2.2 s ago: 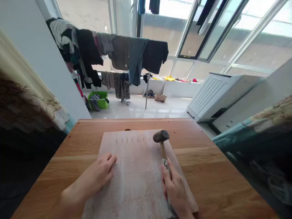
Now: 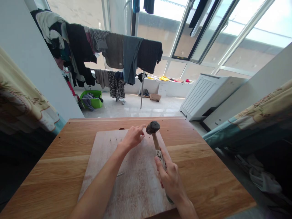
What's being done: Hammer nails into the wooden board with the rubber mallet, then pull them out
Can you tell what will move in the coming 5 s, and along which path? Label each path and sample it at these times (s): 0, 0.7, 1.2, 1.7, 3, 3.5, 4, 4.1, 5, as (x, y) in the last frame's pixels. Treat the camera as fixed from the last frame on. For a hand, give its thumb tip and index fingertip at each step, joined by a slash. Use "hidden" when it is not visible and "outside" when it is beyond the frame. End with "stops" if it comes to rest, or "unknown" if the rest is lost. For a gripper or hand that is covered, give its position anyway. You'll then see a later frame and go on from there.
rubber mallet: (159, 152) (158, 151) (161, 157) (165, 160) (168, 159) (165, 155) (163, 149) (161, 150) (167, 160)
steel nail: (120, 175) (120, 175) (120, 175) (120, 175) (152, 133) (150, 136) stops
left hand: (143, 136)/(147, 128) (142, 136)/(147, 128) (145, 137)/(147, 126) (118, 175)/(120, 174) (153, 133)/(154, 133) (151, 135)/(152, 138) (150, 136)/(153, 128) (150, 136)/(152, 128) (151, 134)/(151, 121)
right hand: (156, 156)/(156, 148) (157, 156)/(157, 147) (160, 162)/(160, 153) (164, 164)/(164, 157) (163, 163)/(164, 157) (164, 163)/(164, 156) (162, 157)/(163, 149) (161, 157)/(162, 149) (163, 167)/(164, 162)

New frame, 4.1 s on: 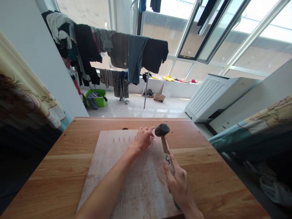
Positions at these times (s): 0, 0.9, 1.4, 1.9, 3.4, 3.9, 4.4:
rubber mallet: (167, 155) (172, 165) (160, 172) (160, 177) stops
wooden board: (134, 171) (134, 171) (134, 171) (137, 171) (148, 172) (131, 176) (131, 176)
left hand: (153, 137)/(156, 129) (155, 136)/(155, 122) (122, 157)/(126, 149) (105, 197)/(109, 178) unknown
right hand: (164, 159)/(165, 151) (166, 171)/(167, 165) (152, 178)/(165, 167) (172, 183)/(178, 168) (198, 194)/(195, 180) (181, 183)/(180, 169) (156, 138)/(154, 137)

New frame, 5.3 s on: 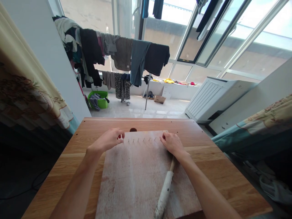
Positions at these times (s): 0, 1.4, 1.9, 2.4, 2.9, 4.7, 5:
steel nail: (161, 139) (159, 137) (159, 137) (164, 133) hidden hidden hidden
left hand: (123, 139)/(123, 141) (123, 139)/(123, 143) (126, 134)/(123, 137) (124, 140)/(124, 143) (129, 140)/(129, 143) (134, 141)/(134, 141) (134, 141)/(134, 142)
right hand: (161, 136)/(163, 140) (160, 137)/(159, 139) (160, 136)/(159, 138) (170, 132)/(170, 133) (159, 132)/(160, 136) unknown

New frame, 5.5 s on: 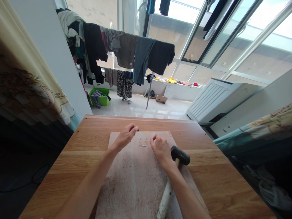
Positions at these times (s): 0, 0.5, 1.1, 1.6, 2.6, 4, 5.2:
left hand: (138, 128)/(134, 133) (143, 139)/(141, 139) (142, 137)/(141, 138) unknown
right hand: (152, 138)/(152, 141) (151, 139)/(152, 143) (156, 134)/(155, 138) (158, 134)/(161, 138) (146, 138)/(147, 141) (151, 137)/(150, 139) (150, 129)/(147, 128)

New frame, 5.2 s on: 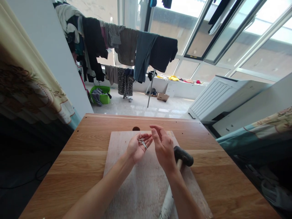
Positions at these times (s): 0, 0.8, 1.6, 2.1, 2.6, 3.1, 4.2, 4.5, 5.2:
left hand: (143, 132)/(145, 133) (141, 132)/(144, 130) (141, 131)/(146, 134) (138, 131)/(142, 132) (141, 131)/(144, 133) (142, 130)/(146, 131) (148, 136)/(149, 134) (150, 136)/(148, 134) (144, 133)/(150, 135)
right hand: (153, 130)/(149, 128) (145, 144)/(141, 142) (142, 140)/(140, 141) (143, 141)/(143, 141) (145, 145)/(142, 142) (146, 143)/(142, 140) (147, 146)/(143, 144) (147, 146)/(143, 146) (149, 146)/(146, 150)

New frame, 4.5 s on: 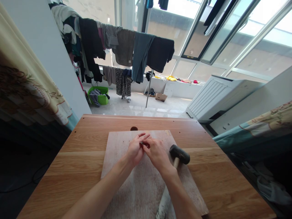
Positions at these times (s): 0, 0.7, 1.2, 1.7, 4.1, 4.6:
wooden board: (145, 173) (145, 173) (145, 173) (145, 173) (112, 175) (125, 178)
bunch of steel nails: (142, 143) (143, 143) (145, 141) (141, 148) (84, 164) (84, 164)
left hand: (147, 136)/(145, 133) (141, 132)/(147, 134) (143, 134)/(148, 136) (141, 139)/(143, 140) (61, 196)/(59, 186) unknown
right hand: (144, 145)/(140, 145) (146, 145)/(143, 149) (147, 142)/(144, 146) (156, 143)/(153, 144) (155, 181)/(153, 174) unknown

